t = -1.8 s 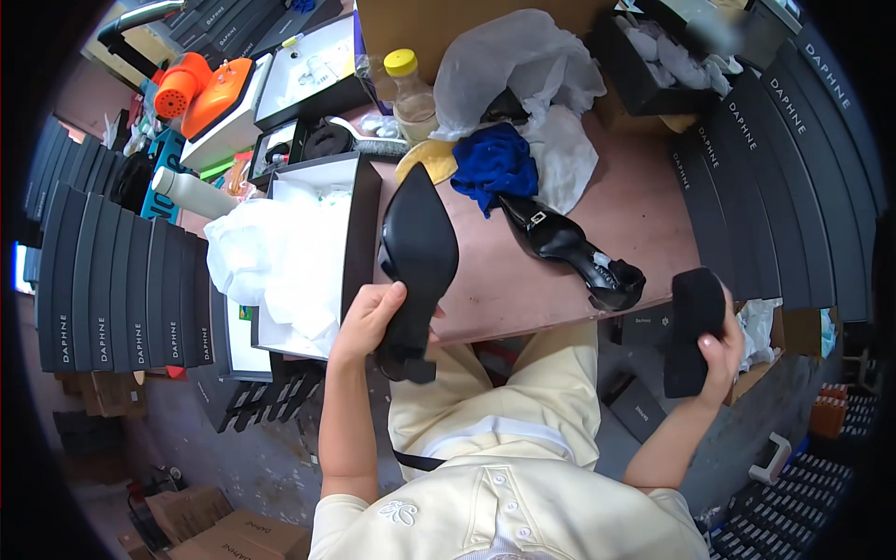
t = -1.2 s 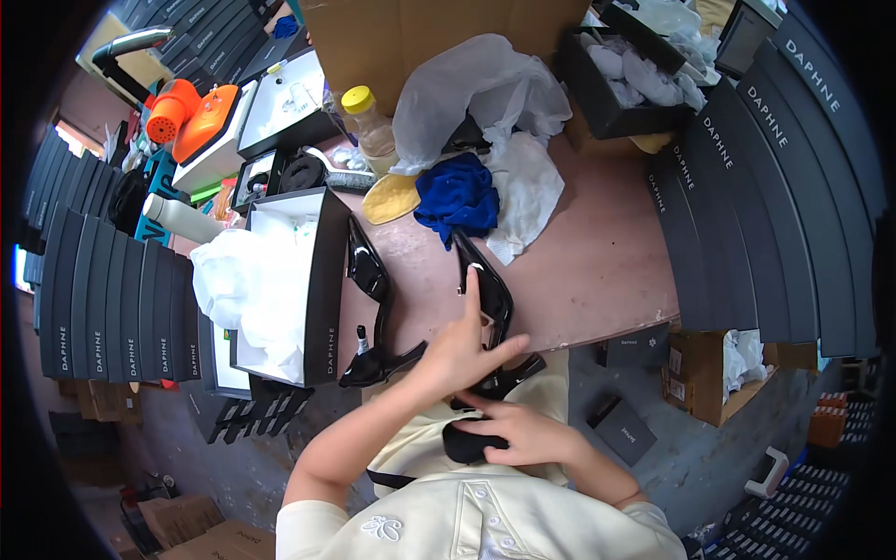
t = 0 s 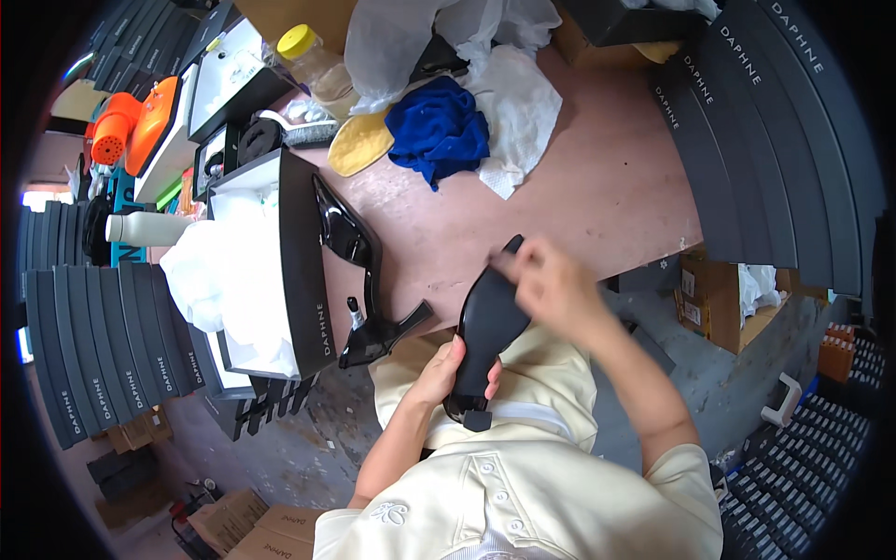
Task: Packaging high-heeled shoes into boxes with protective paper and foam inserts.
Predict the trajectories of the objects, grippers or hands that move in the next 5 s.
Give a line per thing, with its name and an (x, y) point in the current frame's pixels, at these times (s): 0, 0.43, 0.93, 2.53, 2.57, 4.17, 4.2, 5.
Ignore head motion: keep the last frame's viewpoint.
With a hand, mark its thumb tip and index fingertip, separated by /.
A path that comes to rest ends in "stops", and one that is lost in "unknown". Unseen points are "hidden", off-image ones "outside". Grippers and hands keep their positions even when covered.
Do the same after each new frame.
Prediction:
black high-heeled shoe: (361, 277) (361, 277) (361, 277) (364, 263) (361, 267) (393, 370) (393, 370) (407, 367)
black high-heeled shoe: (487, 329) (469, 315) (448, 278) (501, 207) (495, 209) (486, 211) stops
black sponge pad: (515, 258) (543, 344) (575, 372) (230, 128) stops
translucent wrapping sheet: (413, 35) (413, 35) (413, 35) (413, 35) (413, 35) (410, 225) (402, 231) (379, 171)
left hand: (451, 334)/(495, 358) (433, 306)/(503, 336) (460, 328)/(496, 326) (398, 372)/(367, 345) (398, 373)/(365, 348) (257, 348)/(285, 281) (269, 345)/(293, 278) (338, 243)/(319, 220)
right hand: (527, 272)/(507, 251) (530, 361)/(486, 328) (608, 375)/(578, 353) (582, 287)/(583, 240) (579, 286)/(582, 245) (523, 133)/(563, 139) (505, 139)/(556, 147) (453, 428)/(463, 384)

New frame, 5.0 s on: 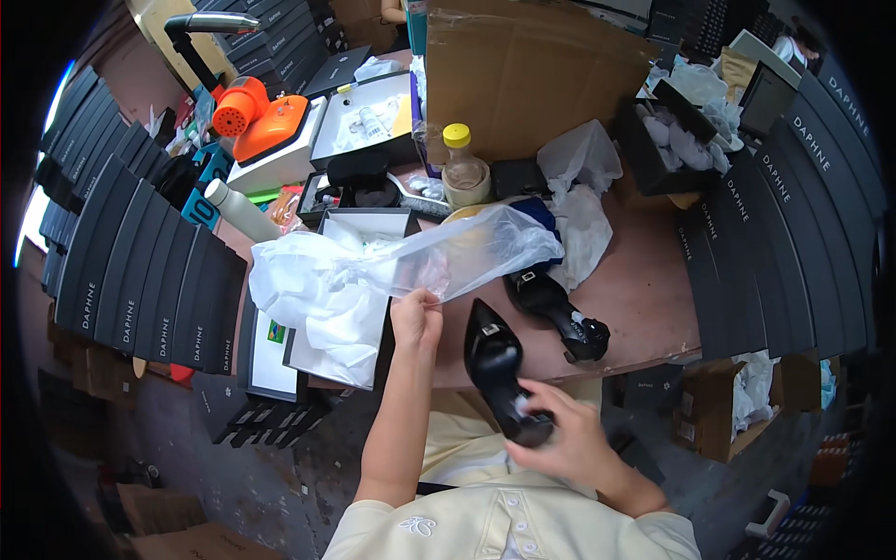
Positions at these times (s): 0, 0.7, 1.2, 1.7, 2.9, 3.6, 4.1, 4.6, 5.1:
black high-heeled shoe: (501, 375) (470, 342) (472, 369) (480, 469) (491, 474) (511, 462) (501, 475) (508, 462) (494, 440)
translucent wrapping sheet: (462, 252) (462, 275) (452, 306) (494, 354) (484, 377) (564, 393) (504, 368) (494, 373) (505, 380)
left hand: (427, 294)/(414, 273) (435, 322)/(457, 313) (460, 359)/(464, 346) (482, 415)/(488, 391) (492, 415)/(493, 393) (530, 415)/(524, 386) (522, 419)/(520, 395) (524, 418)/(524, 402) (485, 410)/(484, 370)
right hand: (509, 442)/(526, 406) (470, 401)/(488, 361) (481, 271)/(464, 261) (498, 424)/(482, 415) (547, 431)/(550, 408) (582, 478)/(594, 426) (527, 455)/(529, 436) (536, 425)/(543, 372) (504, 440)/(503, 426)

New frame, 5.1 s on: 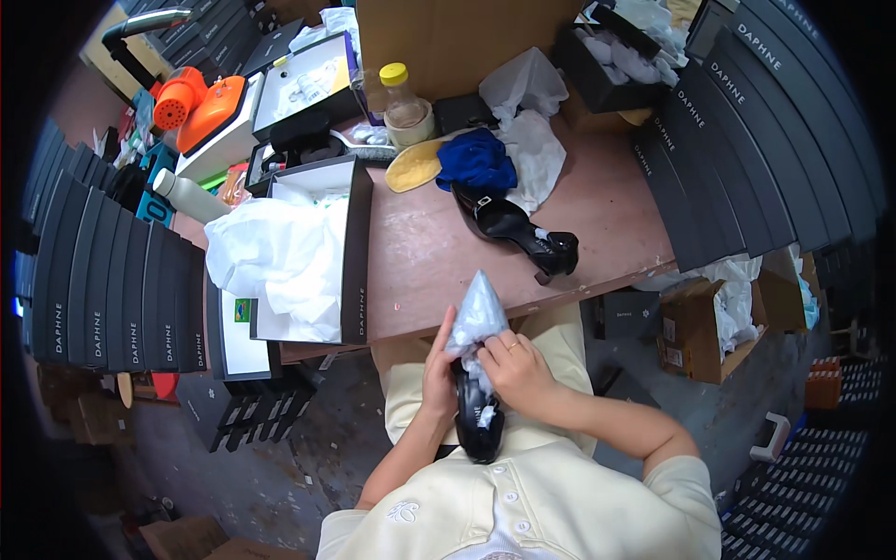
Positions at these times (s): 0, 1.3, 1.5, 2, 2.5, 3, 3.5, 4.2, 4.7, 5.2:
black high-heeled shoe: (477, 378) (395, 262) stops
black high-heeled shoe: (514, 228) (514, 228) (487, 220) (498, 219) (534, 223) (534, 223) (534, 223) (593, 223) (616, 335) (568, 312)
translucent wrapping sheet: (477, 315) (380, 218) stops
translucent wrapping sheet: (524, 84) (524, 84) (524, 84) (524, 84) (524, 81) (489, 155) (543, 279) (511, 258) (535, 251) (518, 250)
left hand: (462, 347)/(454, 307) (505, 355)/(488, 323) (571, 284)/(570, 262) (566, 291)/(571, 279) (561, 309)/(563, 288) (464, 180)/(465, 161) (492, 284)/(491, 299) (464, 247)/(480, 226) (516, 252)/(518, 237) (486, 276)/(511, 261)
right hand: (488, 376)/(484, 361) (497, 267)/(503, 243) (480, 264)/(493, 240) (472, 271)/(490, 247) (513, 93)/(528, 105) (544, 102)/(534, 136) (574, 215)/(567, 218) (639, 258)/(650, 241) (678, 383)/(694, 354) (587, 359)/(611, 332)

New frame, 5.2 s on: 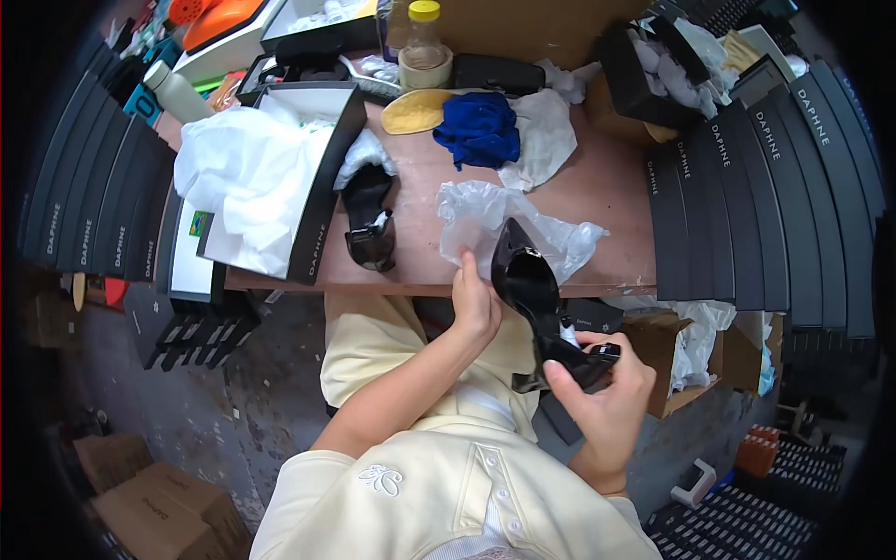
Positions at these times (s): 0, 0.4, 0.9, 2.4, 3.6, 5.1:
black high-heeled shoe: (543, 308) (494, 313) (485, 354) (487, 355) (529, 380) (597, 220)
translucent wrapping sheet: (504, 227) (519, 243) (497, 253) (529, 276) (520, 281) (587, 180)
left hand: (461, 245)/(491, 237) (487, 278)/(481, 267) (483, 292)/(493, 289) (505, 286)/(496, 273) (540, 316)/(536, 303) (269, 148)/(238, 111)
right hand: (550, 365)/(583, 343) (537, 323)/(551, 296) (522, 275)/(515, 248) (547, 363)/(548, 303) (545, 309)/(548, 215) (593, 198)/(584, 158)

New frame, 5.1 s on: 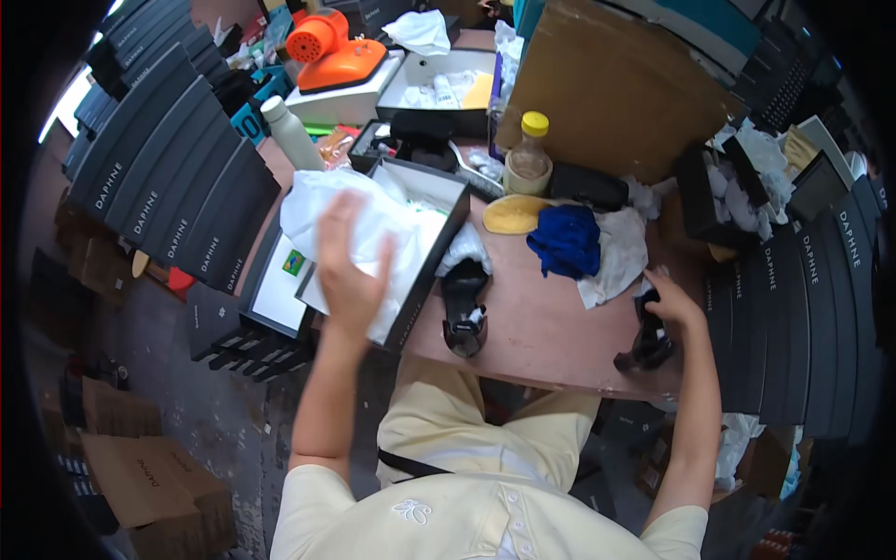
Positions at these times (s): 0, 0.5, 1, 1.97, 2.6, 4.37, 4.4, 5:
black high-heeled shoe: (463, 294) (463, 294) (580, 399) (536, 367) (542, 324) hidden hidden hidden
translucent wrapping sheet: (465, 248) (465, 248) (538, 320) hidden hidden hidden hidden hidden
white fabric shoe bag: (336, 217) (317, 168) (461, 204) (481, 248) (536, 304) (351, 257) (351, 262) (345, 255)
left hand: (384, 237)/(361, 198) (253, 120)/(249, 116) (457, 289)/(483, 271) (484, 309)/(520, 287) (527, 453)/(559, 426) (334, 333)/(320, 299) (326, 331)/(311, 301) (389, 330)/(392, 303)
right hand: (648, 308)/(645, 270) (426, 365)/(456, 316) (660, 434)/(632, 427) (577, 381)/(559, 371) (537, 341)/(546, 324) (346, 284)/(356, 275) (350, 285)/(360, 280) (369, 267)/(372, 263)

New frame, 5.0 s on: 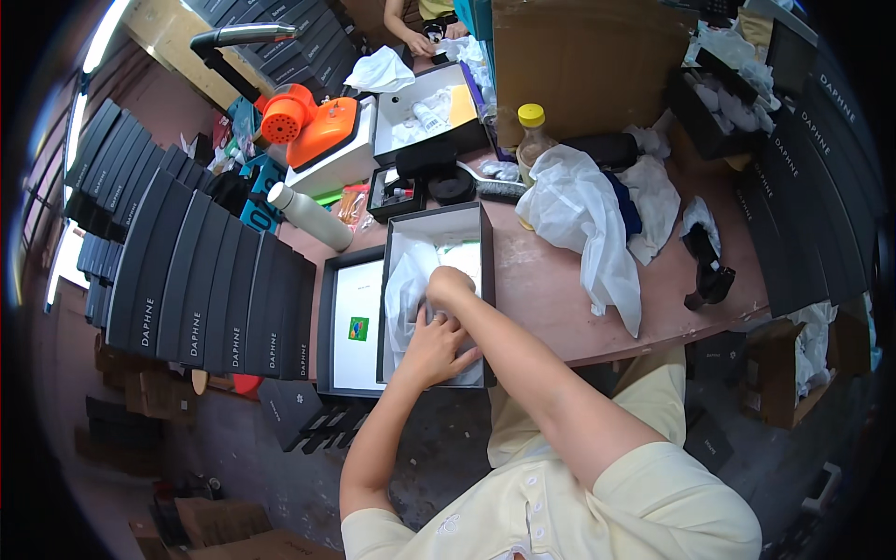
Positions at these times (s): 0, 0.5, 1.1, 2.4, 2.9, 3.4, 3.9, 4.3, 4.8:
black high-heeled shoe: (704, 258) (704, 258) (704, 258) (704, 258) (704, 258) (706, 250) (759, 401) (693, 371) (664, 301)
translucent wrapping sheet: (699, 218) (699, 218) (699, 218) (699, 218) (699, 218) (701, 219) (713, 338) hidden hidden
white fabric shoe bag: (412, 294) (395, 303) (405, 346) (580, 339) stops
white fabric shoe bag: (584, 221) (584, 221) (584, 221) (616, 246) (607, 278) (568, 280) (626, 276) (615, 310) (640, 293)
white box lining paper: (459, 258) (389, 240) (402, 261) hidden hidden hidden hidden hidden hidden
left hand: (479, 349)/(472, 323) (451, 332)/(444, 332) (427, 294)/(420, 282) (622, 276)/(623, 245) (609, 279)/(607, 223) (509, 248)/(536, 195) (644, 252)/(652, 220) (678, 354)/(714, 326) (606, 259)/(620, 253)
right hand: (437, 298)/(438, 293) (406, 260)/(409, 253) (436, 354)/(434, 328) (672, 239)/(693, 198) (691, 264)/(683, 263) (686, 299)/(710, 266) (798, 451)/(804, 401) (741, 385)/(712, 367) (668, 348)/(689, 320)

